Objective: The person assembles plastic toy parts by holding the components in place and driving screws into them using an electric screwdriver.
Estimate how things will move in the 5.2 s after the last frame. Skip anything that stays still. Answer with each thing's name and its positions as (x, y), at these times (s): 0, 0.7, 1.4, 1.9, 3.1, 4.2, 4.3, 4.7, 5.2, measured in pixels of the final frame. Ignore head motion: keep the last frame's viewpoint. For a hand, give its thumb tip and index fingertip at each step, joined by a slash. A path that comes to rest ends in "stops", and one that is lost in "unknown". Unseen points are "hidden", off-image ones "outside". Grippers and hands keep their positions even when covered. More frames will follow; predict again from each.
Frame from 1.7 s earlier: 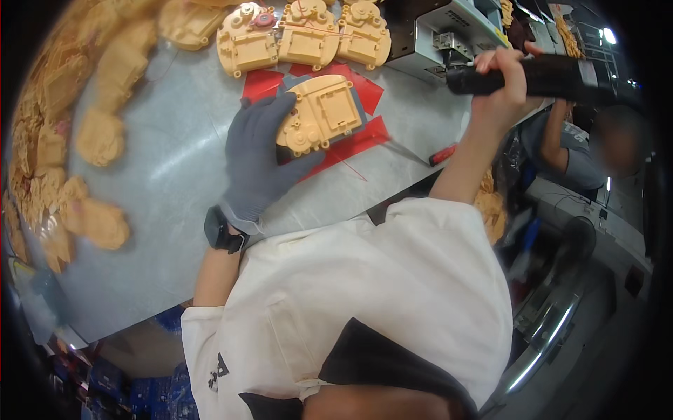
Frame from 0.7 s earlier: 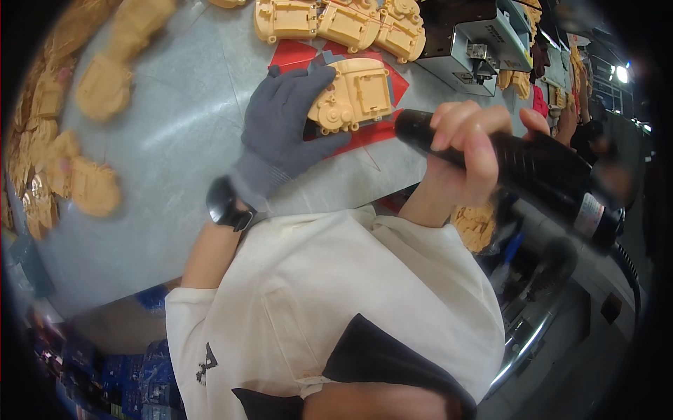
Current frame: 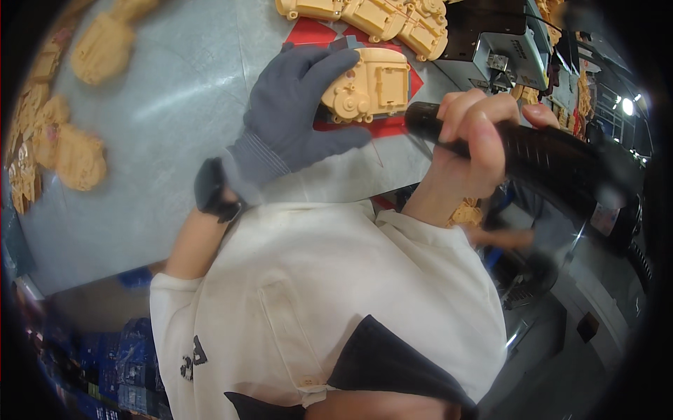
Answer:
black electric screwdriver: (526, 157) (550, 176) (563, 187) (551, 155) (517, 201) (494, 198) (492, 206) (574, 170) (549, 180)
yellow plastic toy gearbox: (366, 85) (359, 88) (351, 91) (345, 91) (359, 95) (359, 90) (364, 93) (360, 97) (357, 94)
left hand: (351, 127)/(357, 50) (623, 177)/(626, 144) (321, 113)/(301, 29) (326, 126)/(315, 50) (340, 136)/(338, 57) (352, 137)/(346, 58) (350, 137)/(349, 68) (343, 136)/(344, 73) (344, 133)/(334, 56)
right hand: (478, 117)/(545, 99) (454, 133)/(499, 103) (562, 164)/(553, 164) (527, 123)/(552, 116) (458, 170)/(548, 112) (387, 151)/(471, 105) (379, 151)/(468, 116) (570, 136)/(593, 150) (522, 139)/(570, 109)

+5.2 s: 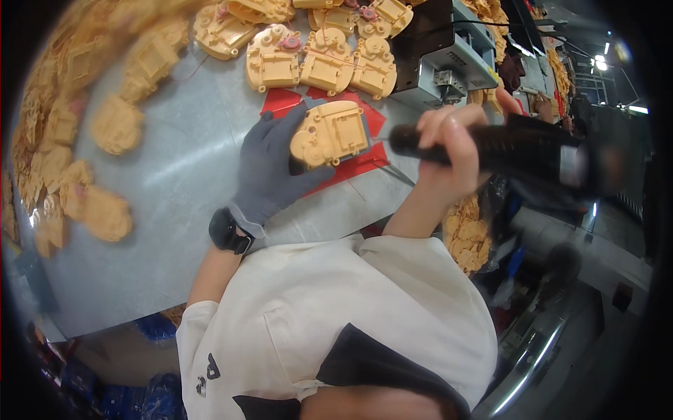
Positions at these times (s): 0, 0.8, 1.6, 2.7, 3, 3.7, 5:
black electric screwdriver: (496, 150) (420, 47) (491, 145) (479, 176) (480, 182) (528, 127) (457, 147)
yellow plastic toy gearbox: (329, 133) (327, 139) (285, 180) hidden hidden hidden hidden
yellow plastic toy gearbox: (104, 213) (104, 213) (104, 213) (196, 171) (347, 137) (338, 134) (330, 133)
left hand: (327, 167)/(304, 107) (324, 174)/(308, 108) (281, 198)/(256, 154) (208, 181)/(179, 138) (327, 163)/(368, 120) (322, 195)/(293, 136) (318, 171)/(317, 122)
right hand: (455, 125)/(499, 82) (329, 65)/(372, 25) (527, 161)/(517, 108) (499, 175)/(494, 154) (499, 181)/(492, 160) (534, 114)/(536, 101) (418, 148)/(447, 112)

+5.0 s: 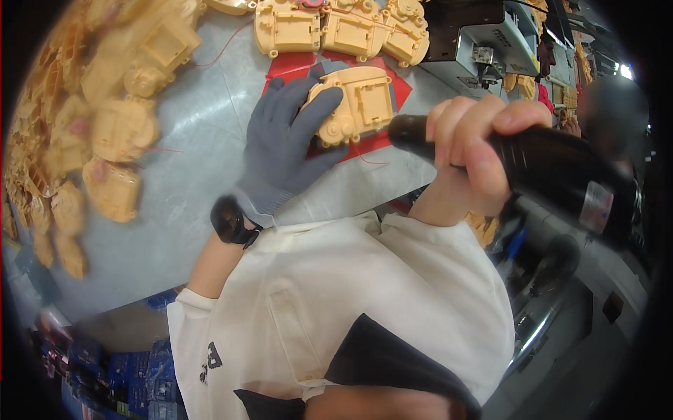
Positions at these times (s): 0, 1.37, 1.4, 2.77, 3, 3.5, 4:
black electric screwdriver: (520, 163) (488, 233) (486, 232) (567, 103) (567, 169) (535, 78) (489, 56)
left hand: (331, 145)/(334, 89) (342, 149)/(336, 92) (344, 149)/(338, 92) (328, 149)/(313, 92) (334, 148)/(322, 80) (338, 144)/(312, 77) (338, 148)/(311, 76)
right hand: (471, 151)/(514, 113) (426, 232)/(480, 182) (421, 226)/(474, 176) (554, 80)/(568, 75) (540, 159)/(574, 121) (436, 54)/outside (433, 53)/outside

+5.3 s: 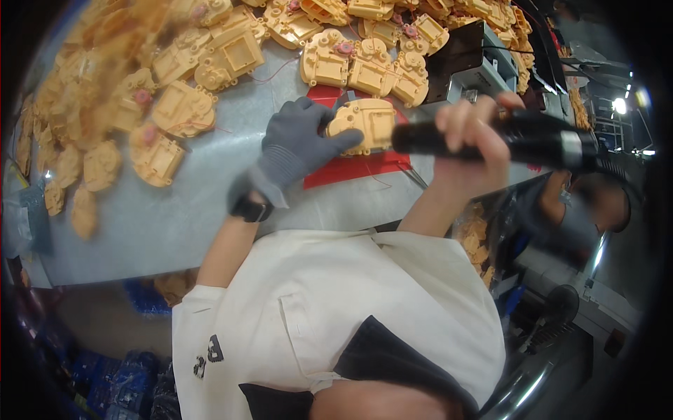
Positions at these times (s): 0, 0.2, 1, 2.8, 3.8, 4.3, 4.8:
black electric screwdriver: (496, 142) (488, 266) (410, 285) (481, 197) (422, 185) (419, 175) (417, 173)
yellow plastic toy gearbox: (156, 154) (156, 154) (156, 154) (410, 40) (377, 117) stops
left hand: (346, 134)/(325, 117) (356, 141)/(342, 122) (132, 277)/(117, 272) (403, 114)/(398, 98) (380, 144)/(376, 112) stops
right hand: (481, 136)/(510, 89) (542, 285)/(588, 247) (543, 309)/(533, 305) (541, 248)/(539, 233) (488, 219)/(474, 204) (498, 215)/(487, 209) (512, 222)/(503, 224)

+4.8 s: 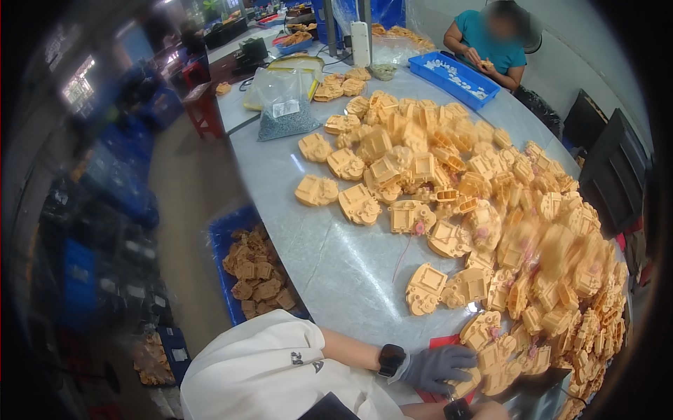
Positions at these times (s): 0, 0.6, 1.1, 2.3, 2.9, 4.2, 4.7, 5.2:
black electric screwdriver: (459, 411) (460, 409) hidden (461, 404) (462, 404) hidden outside outside
yellow plastic toy gearbox: (465, 380) (466, 379) (466, 378) (465, 378) (465, 377) (480, 376) (486, 381) (476, 375)
left hand: (449, 390)/(465, 376) (450, 389)/(467, 375) (450, 389)/(466, 374) (450, 389)/(465, 375) (452, 389)/(466, 375) (443, 383)/(467, 370) (454, 364)/(466, 360) (436, 391)/(477, 358)

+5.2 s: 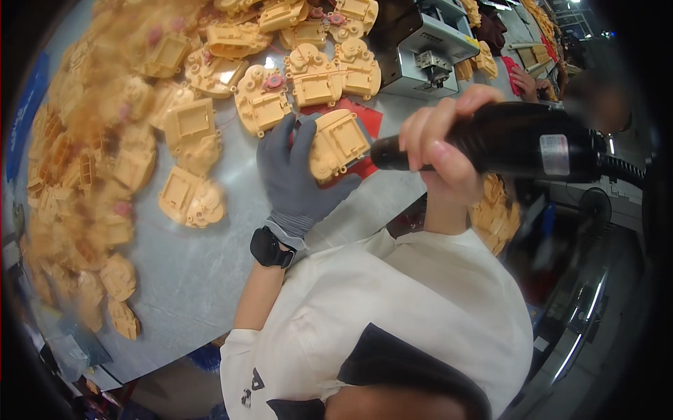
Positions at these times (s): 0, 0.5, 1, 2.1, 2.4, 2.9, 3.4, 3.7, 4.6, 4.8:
black electric screwdriver: (494, 143) (456, 138) (521, 116) (429, 164) (425, 155) (427, 154) (427, 154) (423, 157) (402, 173) (404, 168)
left hand: (351, 176)/(310, 121) (336, 173)/(312, 128) (333, 172)/(309, 128) (344, 181)/(306, 132) (333, 179)/(306, 129) (340, 174)/(310, 134) (335, 174)/(310, 134) (341, 176)/(313, 134) stops
right hand: (442, 148)/(465, 92) (388, 140)/(419, 92) (497, 91)/(514, 72) (408, 172)/(430, 110) (403, 158)/(415, 102) (411, 158)/(425, 101) (413, 158)/(428, 99) (399, 164)/(420, 107) (353, 180)/(383, 126) (348, 183)/(375, 131)

